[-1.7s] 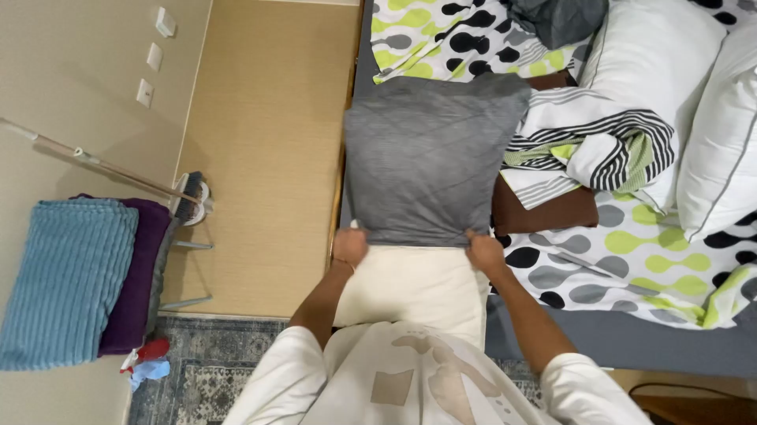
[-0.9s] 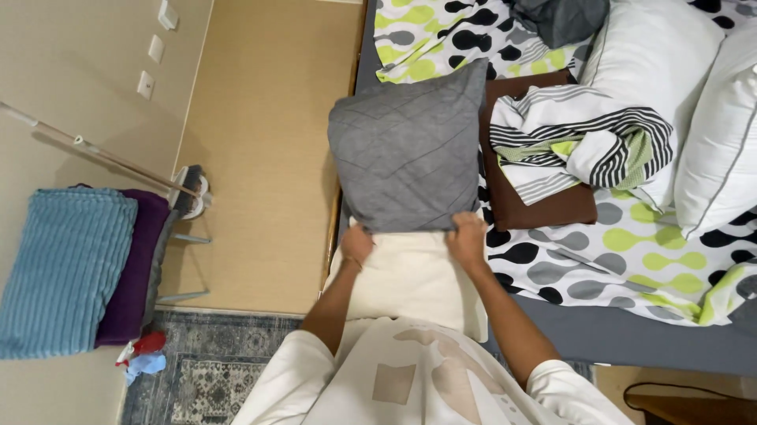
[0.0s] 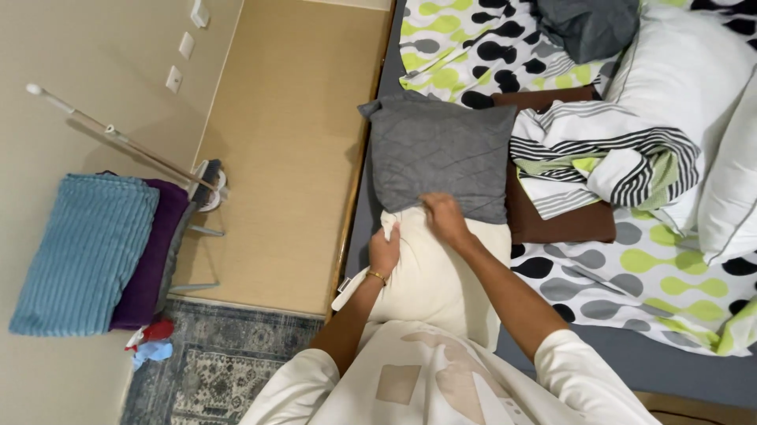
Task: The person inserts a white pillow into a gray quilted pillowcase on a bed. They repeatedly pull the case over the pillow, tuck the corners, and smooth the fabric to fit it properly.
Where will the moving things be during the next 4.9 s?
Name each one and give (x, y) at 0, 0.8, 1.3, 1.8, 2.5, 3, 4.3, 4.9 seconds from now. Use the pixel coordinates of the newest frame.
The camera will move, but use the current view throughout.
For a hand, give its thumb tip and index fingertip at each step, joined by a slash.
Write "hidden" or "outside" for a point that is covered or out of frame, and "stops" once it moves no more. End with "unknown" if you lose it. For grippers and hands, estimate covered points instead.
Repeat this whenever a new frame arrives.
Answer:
cream-white pillow: (431, 269) (433, 272) (421, 259) (436, 263) (432, 265) (428, 281) (409, 276) (429, 258)
left hand: (397, 226)/(397, 233) (406, 235)/(410, 216) (374, 217)/(375, 204) (420, 232)/(419, 216) (453, 207)/(461, 190) (473, 227)/(490, 218) (372, 221)/(363, 223) (392, 208)/(386, 214)
right hand: (426, 208)/(419, 204) (423, 213)/(422, 202) (444, 221)/(440, 208) (495, 204)/(489, 201) (472, 230)/(472, 230) (461, 226)/(462, 225) (442, 262)/(446, 267) (482, 223)/(486, 208)

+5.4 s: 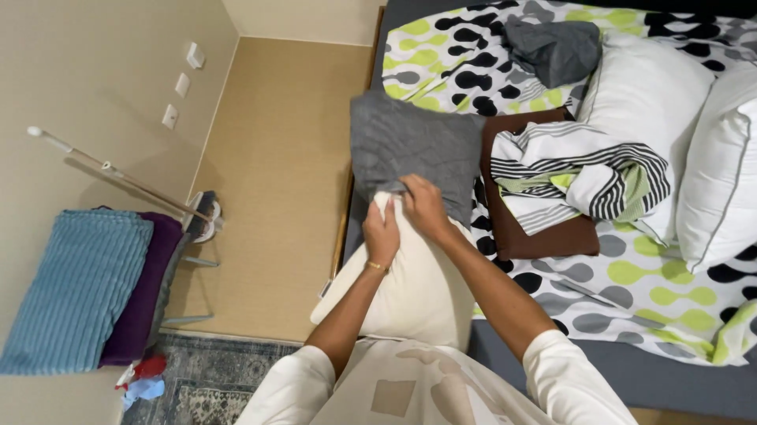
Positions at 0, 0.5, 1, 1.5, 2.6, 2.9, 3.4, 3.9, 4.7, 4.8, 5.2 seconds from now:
cream-white pillow: (416, 277) (400, 221) (444, 244) (425, 249) (411, 290) (411, 275) (415, 287) (407, 300) (400, 297) (400, 292) (413, 291)
gray quilted pillowcase: (416, 148) (436, 99) (476, 133) (446, 137) (418, 173) (423, 164) (430, 168) (423, 180) (411, 183) (412, 177) (421, 176)
left hand: (391, 203)/(387, 204) (466, 209)/(455, 199) (394, 218)/(373, 233) (380, 226)/(378, 237) (354, 267)/(352, 281) (360, 237)/(352, 222) (394, 224)/(392, 230) (379, 244)/(375, 233) (365, 251)/(366, 235) (362, 239)/(363, 222) (372, 240)/(373, 226)
right hand: (407, 194)/(397, 180) (483, 183)/(480, 179) (504, 212)/(522, 190) (480, 224)/(483, 218) (468, 258)/(470, 258) (460, 236)/(459, 224) (459, 238)/(455, 239) (417, 266)/(437, 263) (447, 261)/(447, 254) (443, 253)/(443, 247) (452, 256)/(451, 248)

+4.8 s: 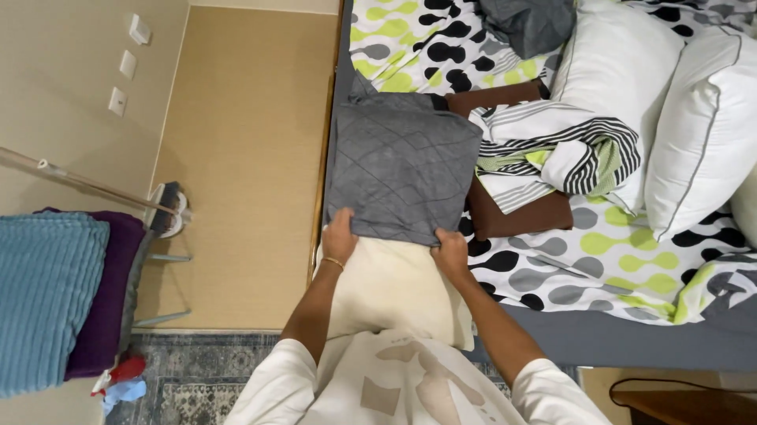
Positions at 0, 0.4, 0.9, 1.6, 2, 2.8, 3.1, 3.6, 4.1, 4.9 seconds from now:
cream-white pillow: (393, 286) (405, 283) (406, 289) (408, 298) (404, 289) (413, 296) (410, 297) (407, 297) (404, 308) (407, 297)
gray quilted pillowcase: (402, 168) (412, 166) (415, 176) (408, 181) (409, 174) (416, 167) (414, 171) (414, 170) (415, 169) (411, 179)
left hand: (352, 233)/(353, 215) (363, 233)/(363, 218) (379, 244)/(376, 241) (370, 267)/(372, 257) (360, 245)/(337, 248) (355, 247)/(350, 259) (353, 247)/(352, 234) (362, 230)/(365, 229) (375, 230)/(386, 212) (393, 245)/(396, 231)
right hand: (436, 245)/(435, 239) (444, 248)/(443, 239) (442, 247)/(443, 239) (454, 256)/(454, 248) (451, 242)/(470, 236) (462, 249)/(475, 253) (469, 245)/(469, 236) (448, 255)/(453, 258) (404, 270)/(419, 256) (430, 252)/(427, 244)

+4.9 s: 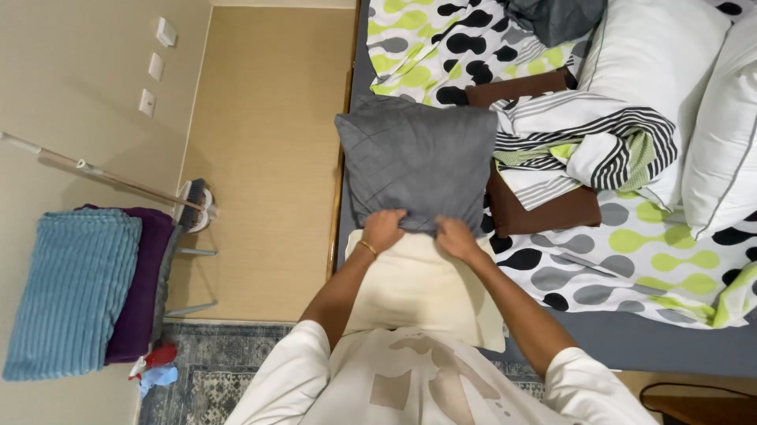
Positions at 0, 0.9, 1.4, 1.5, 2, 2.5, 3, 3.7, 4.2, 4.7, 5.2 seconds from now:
cream-white pillow: (416, 281) (413, 283) (417, 272) (412, 282) (421, 279) (429, 288) (402, 304) (413, 277) (392, 214) (385, 228) (415, 239)
gray quilted pillowcase: (419, 163) (445, 165) (422, 161) (429, 173) (418, 165) (419, 167) (408, 183) (420, 170) (409, 69) (429, 123) (427, 122)
left hand: (401, 230)/(405, 216) (372, 216)/(377, 197) (368, 220)/(367, 199) (362, 220)/(360, 195) (384, 233)/(387, 224) (404, 257)/(396, 243) (365, 242)/(367, 239) (373, 232)/(364, 241) (433, 196)/(414, 179) (362, 214)/(330, 205) (373, 272)/(368, 271)
right hand: (438, 236)/(435, 228) (428, 247)/(436, 252) (466, 228)/(453, 211) (444, 255)/(444, 246) (467, 235)/(456, 217) (446, 244)/(453, 208) (425, 283)/(424, 274) (463, 227)/(479, 216) (459, 216)/(466, 197) (437, 235)/(453, 233) (486, 233)/(483, 222)

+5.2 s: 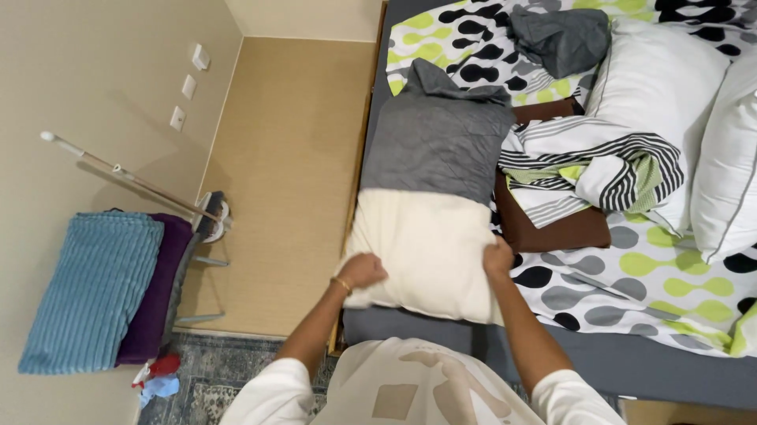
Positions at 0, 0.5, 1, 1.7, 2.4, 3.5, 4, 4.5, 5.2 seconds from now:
cream-white pillow: (423, 248) (428, 261) (416, 268) (420, 288) (427, 274) (422, 298) (425, 294) (429, 290) (426, 298)
gray quilted pillowcase: (438, 139) (430, 147) (431, 148) (422, 173) (425, 162) (449, 186) (432, 180) stops
left hand: (382, 275)/(378, 276) (382, 219)/(377, 205) (372, 201)/(371, 197) (403, 256)/(398, 255) (409, 232)/(405, 227) (403, 233)/(406, 222) (399, 218)/(400, 213) (410, 245)/(415, 232) (394, 258)/(399, 242)
right hand: (491, 245)/(489, 236) (483, 225)/(488, 214) (456, 228)/(453, 227) (446, 243)/(444, 232) (466, 222)/(459, 202) (431, 253)/(442, 264) (432, 247)/(434, 244) (471, 226)/(468, 206) (429, 246)/(427, 233)

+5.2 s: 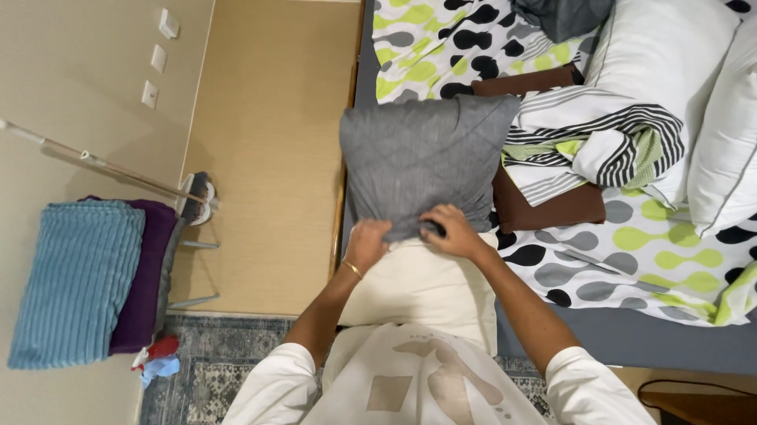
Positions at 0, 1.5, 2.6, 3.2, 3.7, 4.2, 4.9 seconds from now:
cream-white pillow: (420, 286) (411, 268) (409, 279) (416, 289) (417, 295) (380, 248) (376, 244)
gray quilted pillowcase: (423, 163) (429, 169) (434, 166) (445, 181) (444, 182) (434, 106) (423, 121)
left hand: (386, 243)/(391, 226) (389, 179)/(385, 188) (408, 204)/(403, 210) (424, 205)/(419, 213) (398, 228)/(404, 235) (431, 210)/(437, 224) (442, 195)/(442, 197)
right hand: (423, 235)/(421, 220) (406, 147)/(439, 138) (392, 186)/(392, 163) (414, 153)/(423, 157) (442, 114)/(441, 126) (551, 42)/(548, 67) (460, 182)/(456, 170)

